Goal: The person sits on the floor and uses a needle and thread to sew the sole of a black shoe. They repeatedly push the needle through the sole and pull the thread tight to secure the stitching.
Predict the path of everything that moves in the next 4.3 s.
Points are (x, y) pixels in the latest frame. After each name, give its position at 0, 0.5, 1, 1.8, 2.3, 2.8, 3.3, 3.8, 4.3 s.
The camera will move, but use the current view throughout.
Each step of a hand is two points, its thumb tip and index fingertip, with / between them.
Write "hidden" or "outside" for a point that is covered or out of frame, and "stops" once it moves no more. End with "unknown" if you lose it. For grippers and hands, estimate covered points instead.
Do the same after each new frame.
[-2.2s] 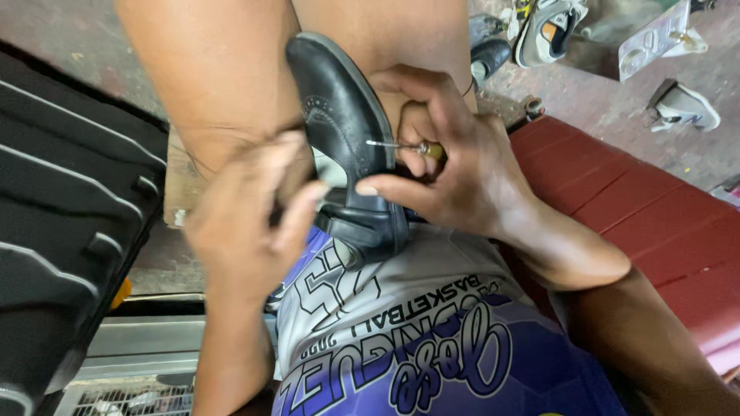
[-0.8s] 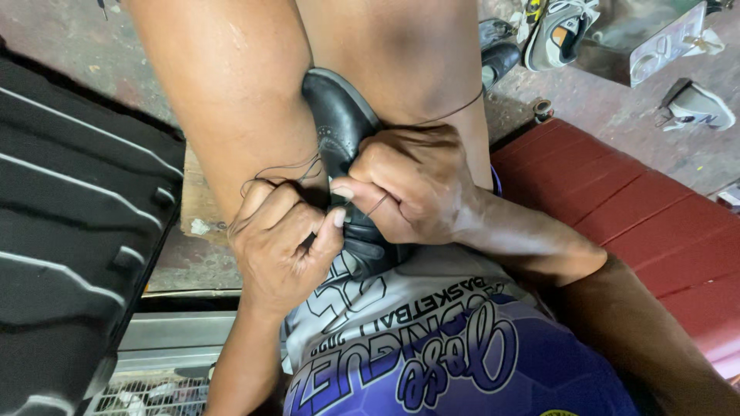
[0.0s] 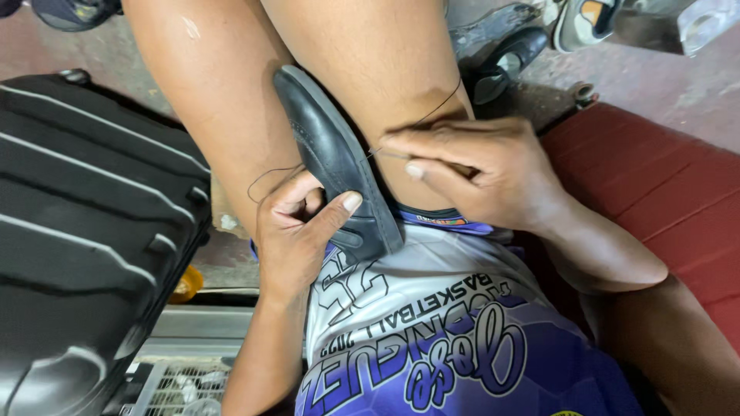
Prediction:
brass-handled sewing awl: (399, 156) (385, 157) (384, 148) (365, 143) (395, 145) (379, 148) (386, 147) stops
left hand: (359, 199)/(350, 175) (360, 202)/(352, 167) (365, 196)/(355, 170) (365, 186)/(338, 192) (364, 196)/(355, 172) stops
right hand: (419, 156)/(399, 144) (409, 164)/(377, 145) (413, 159)/(387, 135) (382, 138)/(400, 142) (399, 154)/(391, 143) (411, 154)/(388, 140) (394, 165)/(444, 143) (402, 158)/(412, 147) (424, 152)/(384, 143)

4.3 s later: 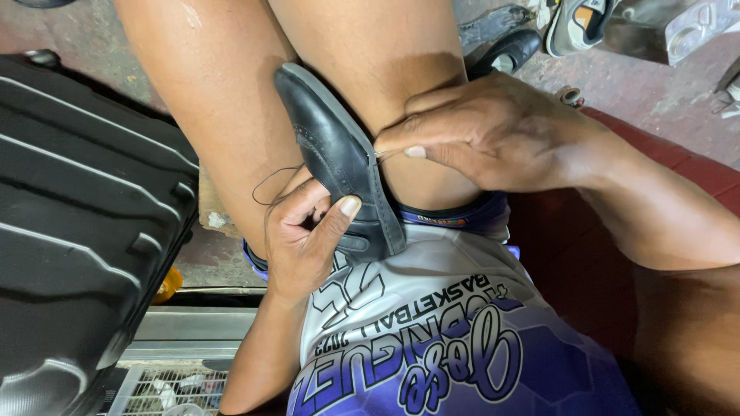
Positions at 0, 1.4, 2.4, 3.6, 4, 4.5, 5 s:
black leather shoe: (343, 159) (350, 152) (349, 152) (340, 160) (335, 174) (336, 166) (348, 161)
brass-handled sewing awl: (387, 154) hidden (392, 141) (432, 114) (417, 152) (401, 169) (381, 149)
black thread: (267, 177) (265, 178) (264, 176) (262, 182) (382, 163) (265, 178) (268, 180)
left hand: (356, 203)/(353, 173) (369, 187)/(351, 182) (363, 192)/(356, 162) (351, 194)/(348, 160) (325, 212)/(338, 178) (340, 207)/(345, 181) (356, 196)/(351, 159)
right hand: (424, 155)/(383, 145) (380, 156)/(439, 136) (430, 166)/(412, 132) (419, 141)/(477, 105) (430, 154)/(404, 139) (400, 168)/(367, 157) (425, 171)/(392, 135)

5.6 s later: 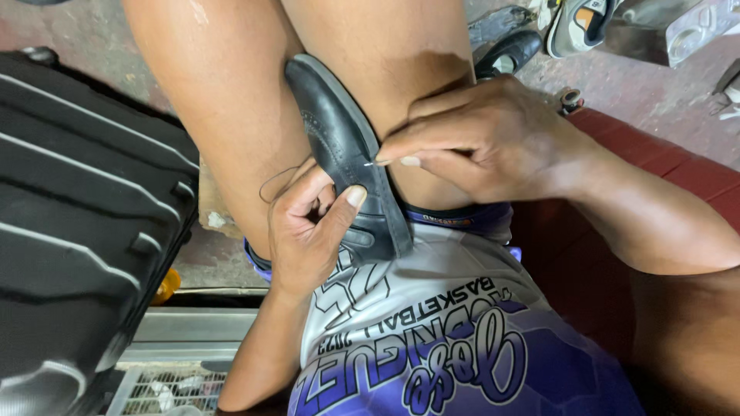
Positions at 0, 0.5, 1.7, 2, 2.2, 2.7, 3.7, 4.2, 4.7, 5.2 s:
black leather shoe: (351, 158) (352, 158) (353, 156) (354, 154) (356, 154) (357, 153) (360, 144) (357, 156) (357, 162) (368, 158)
brass-handled sewing awl: (387, 161) (404, 152) (401, 155) (403, 151) (395, 146) (399, 147) (393, 154) (431, 153) (443, 136) (471, 136)
black thread: (273, 178) (278, 174) (279, 174) (280, 172) (278, 173) (279, 175) (267, 171) (295, 176) (413, 162) (323, 198)
left hand: (361, 195)/(359, 161) (359, 200)/(353, 161) (365, 197)/(360, 165) (365, 199)/(362, 166) (365, 196)/(362, 166) (366, 197)/(361, 166) (375, 182)/(365, 157) (244, 209)/(252, 205) (298, 188)/(265, 151) (247, 211)/(260, 205)
right hand: (415, 163)/(390, 155) (423, 152)/(394, 137) (431, 154)/(396, 142) (436, 154)/(402, 135) (444, 158)/(404, 130) (430, 148)/(402, 137) (439, 162)/(425, 149) (431, 160)/(411, 148) (439, 150)/(426, 134) (445, 144)/(446, 133)

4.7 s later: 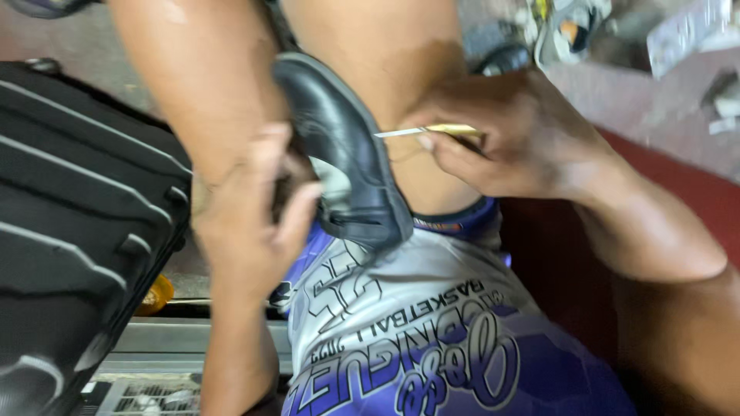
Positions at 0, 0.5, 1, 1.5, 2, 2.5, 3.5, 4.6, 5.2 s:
brass-handled sewing awl: (434, 129) (461, 129) (399, 139) (392, 130) (390, 132) (525, 78) (447, 187) hidden (472, 131)
black thread: (405, 156) (317, 193) (406, 162) (401, 154) (403, 156) (436, 125) (480, 128) (425, 120) (405, 130)
left hand: (292, 182)/(260, 145) (242, 204)/(255, 199) (344, 164)/(358, 159) (352, 157)/(359, 148) (350, 169)/(353, 176) (340, 187)/(340, 178) (318, 164)/(312, 112) (415, 176)/(335, 57) (271, 198)/(278, 184)
right hand: (430, 144)/(417, 128) (436, 138)/(436, 128) (411, 153)/(413, 135) (400, 150)/(407, 133) (402, 147)/(428, 126) (483, 100)/(529, 85) (408, 205)/(410, 169) (591, 64)/(583, 54) (484, 130)/(465, 78)

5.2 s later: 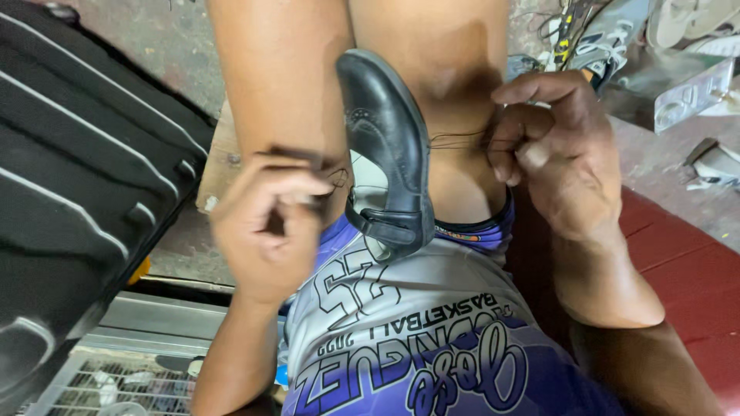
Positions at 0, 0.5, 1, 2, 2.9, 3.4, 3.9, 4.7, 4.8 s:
black leather shoe: (387, 153) (380, 156) (382, 154) (387, 150) (393, 146) (375, 120) (395, 150) (384, 147) (383, 147)
brass-handled sewing awl: (515, 150) (480, 161) (451, 161) (451, 156) (452, 157) (462, 150) (474, 140) (456, 158) (454, 159)
black thread: (453, 140) (440, 142) (336, 187) (317, 169) (292, 140) (265, 138) (268, 146) (287, 149) (286, 148)
left hand: (305, 187)/(318, 174) (349, 172)/(338, 167) (329, 182)/(295, 216) (295, 178)/(271, 159) (341, 179)/(340, 168) (362, 172)/(342, 196) (383, 200)/(359, 190) (389, 186)/(388, 172) (388, 186)/(389, 169)
right hand: (530, 151)/(514, 100) (435, 187)/(463, 121) (386, 186)/(417, 105) (392, 181)/(418, 101) (436, 176)/(451, 161) (369, 166)/(393, 163) (428, 129)/(436, 137) (455, 159)/(439, 134) (453, 159)/(434, 134)

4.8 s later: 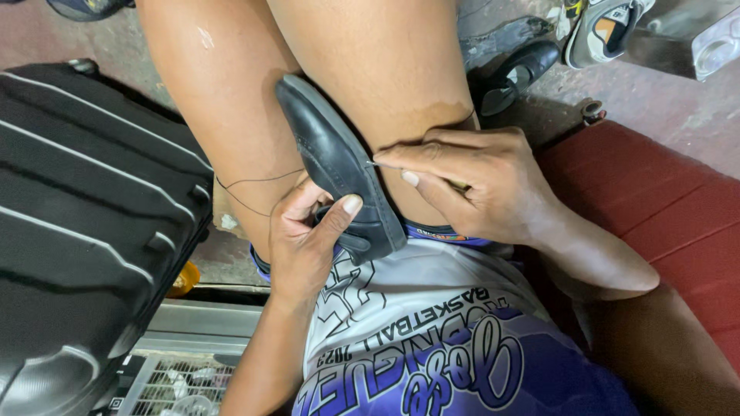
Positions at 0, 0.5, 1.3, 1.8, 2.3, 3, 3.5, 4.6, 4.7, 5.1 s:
brass-handled sewing awl: (410, 171) (397, 163) (391, 154) (382, 151) (369, 148) (429, 157) (436, 162) (390, 164) (386, 163) hidden
black thread: (249, 183) (246, 183) (248, 185) (247, 185) (247, 185) (245, 197) (221, 207) (252, 216) stops
left hand: (358, 201)/(357, 184) (362, 199)/(361, 187) (366, 198)/(362, 186) (366, 194)/(361, 170) (360, 187)/(359, 164) (205, 216)/(173, 196) (282, 228)/(271, 230) (345, 180)/(353, 168) (347, 176)/(355, 165) (344, 182)/(353, 163)
right hand: (412, 170)/(383, 150) (411, 168)/(380, 147) (410, 158)/(387, 148) (400, 156)/(380, 145) (375, 148)/(393, 143) (401, 165)/(394, 156) (407, 168)/(392, 155) (396, 176)/(391, 160) stops

